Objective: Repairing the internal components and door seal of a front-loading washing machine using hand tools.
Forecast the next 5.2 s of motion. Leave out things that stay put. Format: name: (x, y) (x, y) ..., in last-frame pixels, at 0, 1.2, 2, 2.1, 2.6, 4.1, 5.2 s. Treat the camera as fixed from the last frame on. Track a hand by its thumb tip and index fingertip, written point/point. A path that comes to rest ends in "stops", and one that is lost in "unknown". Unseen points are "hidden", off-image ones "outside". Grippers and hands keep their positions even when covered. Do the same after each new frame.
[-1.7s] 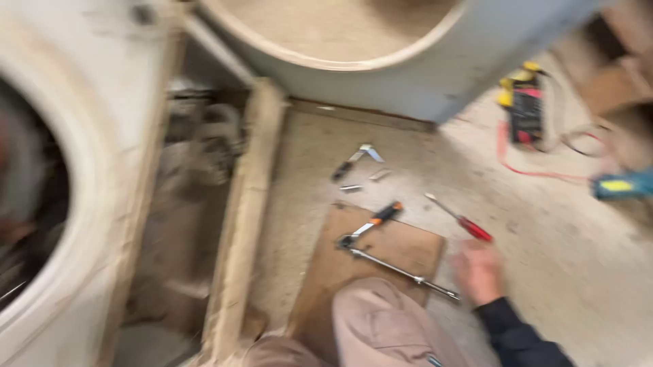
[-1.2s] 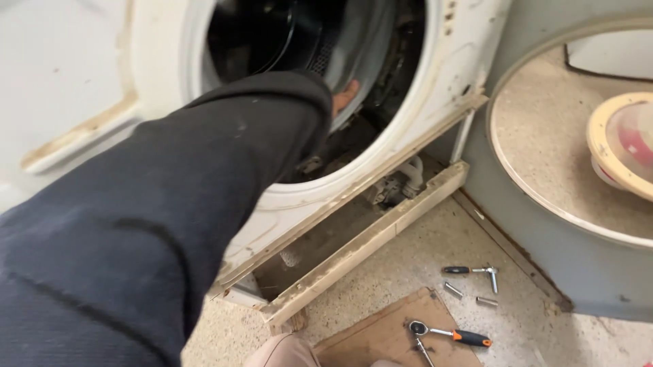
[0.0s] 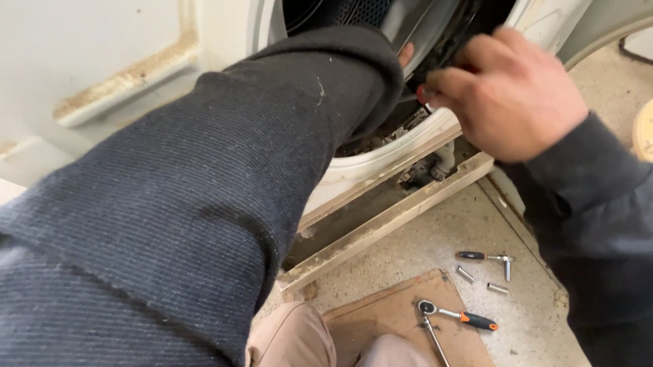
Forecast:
red-handled screwdriver: (424, 97) (439, 144) (456, 137) (456, 137) (455, 142) (410, 179) (416, 174)
left hand: (372, 112)/(358, 80) (378, 90)/(409, 48) (365, 91)/(409, 49) (365, 91)/(409, 48) (366, 93)/(409, 51) (348, 117)/(406, 61) (356, 109)/(412, 55)
right hand: (436, 97)/(433, 79) (451, 159)/(442, 144) (478, 156)/(460, 135) (478, 158)/(459, 137) (465, 157)/(456, 137) (421, 200)/(409, 178) (422, 191)/(413, 171)

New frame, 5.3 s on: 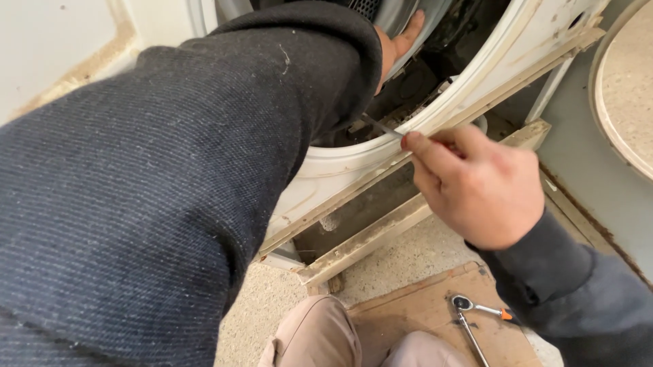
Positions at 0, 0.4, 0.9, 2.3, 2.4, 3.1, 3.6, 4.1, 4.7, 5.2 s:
red-handled screwdriver: (410, 142) (398, 129) (421, 98) (423, 163) (422, 156) (411, 141) (402, 110) (402, 136) (401, 164) (428, 157)
left hand: (365, 84)/(422, 17) (355, 77)/(415, 9) (370, 84)/(415, 32) (357, 101)/(421, 28) (358, 105)/(425, 28) (365, 112)/(434, 27) (413, 98)/(424, 29) (372, 105)/(440, 29) (368, 108)/(438, 23) (374, 101)/(445, 20)
right hand: (416, 154)/(410, 137) (413, 134)/(406, 123) (434, 112)/(423, 94) (429, 190)/(431, 161) (432, 162)/(427, 151) (412, 155)/(402, 132) (408, 127)/(399, 110) (384, 166)/(385, 142) (409, 197)/(412, 165) (433, 184)/(434, 160)

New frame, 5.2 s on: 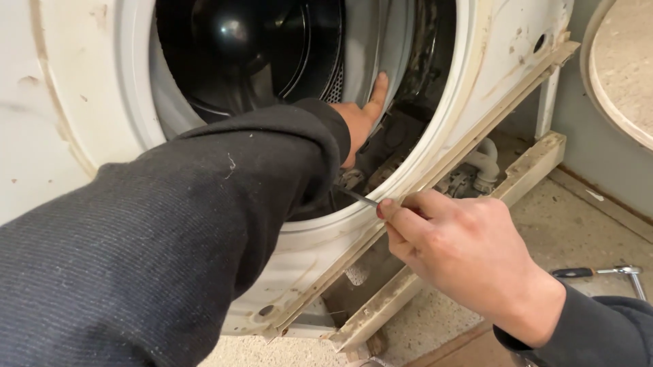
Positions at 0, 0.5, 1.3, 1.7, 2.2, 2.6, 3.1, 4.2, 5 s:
red-handled screwdriver: (381, 207) (353, 200) (346, 194) (358, 190) (376, 195) (430, 213) (374, 249) (371, 249) (365, 232)
left hand: (346, 158)/(382, 76) (346, 156)/(382, 78) (349, 152)/(381, 79) (347, 151)/(378, 75) (336, 158)/(373, 77) (323, 204)/(370, 134) (305, 160)/(353, 132) (288, 170)/(346, 140) (295, 176)/(299, 166)
right hand: (392, 230)/(386, 208) (396, 224)/(384, 205) (387, 211)/(378, 197) (388, 212)/(381, 200) (392, 214)/(383, 199) (393, 222)/(384, 208) (385, 221)/(377, 209) (381, 222)/(372, 210) (384, 220)/(371, 206)

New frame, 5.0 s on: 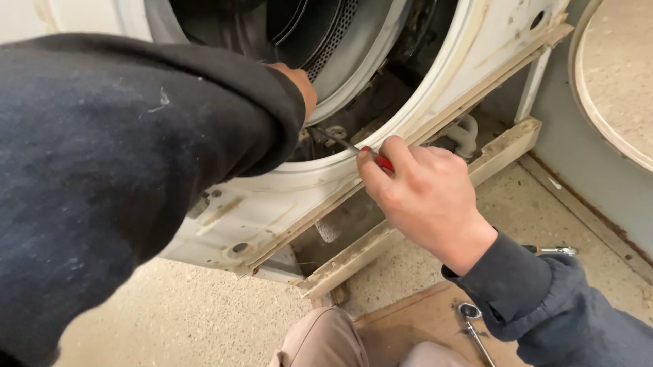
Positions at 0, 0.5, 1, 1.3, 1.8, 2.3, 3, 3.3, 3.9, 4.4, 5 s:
red-handled screwdriver: (371, 155) (438, 171) (544, 332) (537, 357) (595, 360) outside stops
long chrome socket extension bar: (481, 345) (481, 345) (481, 345) (481, 345) (481, 345) (517, 348) (377, 256) (306, 246) (349, 133) (314, 228) (352, 141)
left hand: (289, 120)/(294, 111) (317, 101)/(383, 84) (308, 94)/(370, 63) (371, 88)/(416, 64) (516, 106)/(571, 91) (516, 105)/(578, 91) (346, 84)/(394, 56) (336, 101)/(383, 65) (364, 96)/(391, 59) (363, 99)/(389, 60) (360, 101)/(385, 67)
right hand: (379, 173)/(368, 156) (378, 181)/(375, 169) (533, 337)/(552, 327) (529, 361)/(545, 352) (563, 354)/(587, 353) (486, 340)/(504, 331) (380, 247)/(369, 239) (333, 209)/(321, 197) (342, 178)/(346, 158) (336, 207)/(325, 194) (322, 223)/(319, 194)

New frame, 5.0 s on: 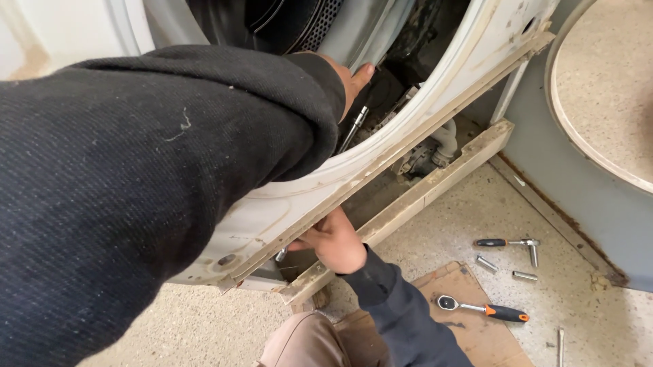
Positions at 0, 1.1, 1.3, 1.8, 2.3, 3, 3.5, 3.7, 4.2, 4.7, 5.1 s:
long chrome socket extension bar: (347, 141) (346, 140) (346, 140) (342, 144) (341, 144) (342, 141) (346, 135) (346, 135) (349, 129) stops
left hand: (342, 99)/(368, 66) (345, 95)/(370, 66) (332, 96)/(369, 62) (332, 98)/(366, 69) (343, 97)/(353, 71) (332, 97)/(367, 68) (332, 95)/(369, 66) (339, 92)/(371, 63) (327, 89)/(370, 59) stops
right hand: (299, 227)/(295, 196) (297, 222)/(291, 203) (297, 219)/(293, 197) (295, 222)/(291, 201) (297, 221)/(291, 200) (293, 220)/(294, 203) (295, 207)/(278, 194) (301, 203)/(275, 189) (289, 206)/(274, 194) (289, 206)/(271, 192) (292, 210)/(277, 195)

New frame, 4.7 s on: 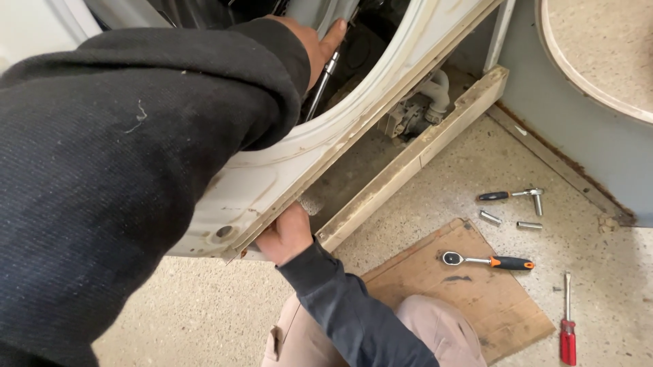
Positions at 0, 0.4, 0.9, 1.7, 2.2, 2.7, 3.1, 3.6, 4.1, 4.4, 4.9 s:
left hand: (300, 62)/(341, 23) (304, 64)/(341, 26) (306, 64)/(341, 25) (304, 71)/(340, 26) (292, 68)/(338, 24) (302, 64)/(342, 24) (304, 64)/(338, 23) (299, 70)/(339, 22) (299, 70)/(340, 24) (298, 74)/(338, 27) (298, 78)/(342, 26)
right hand: (275, 189)/(256, 176) (280, 193)/(264, 179) (288, 180)/(258, 170) (284, 180)/(255, 170) (280, 188)/(264, 176) (281, 187)/(257, 174) (277, 186)/(259, 172) (275, 189)/(260, 175) (276, 188)/(271, 202) (279, 191)/(268, 177) (279, 182)/(259, 179)

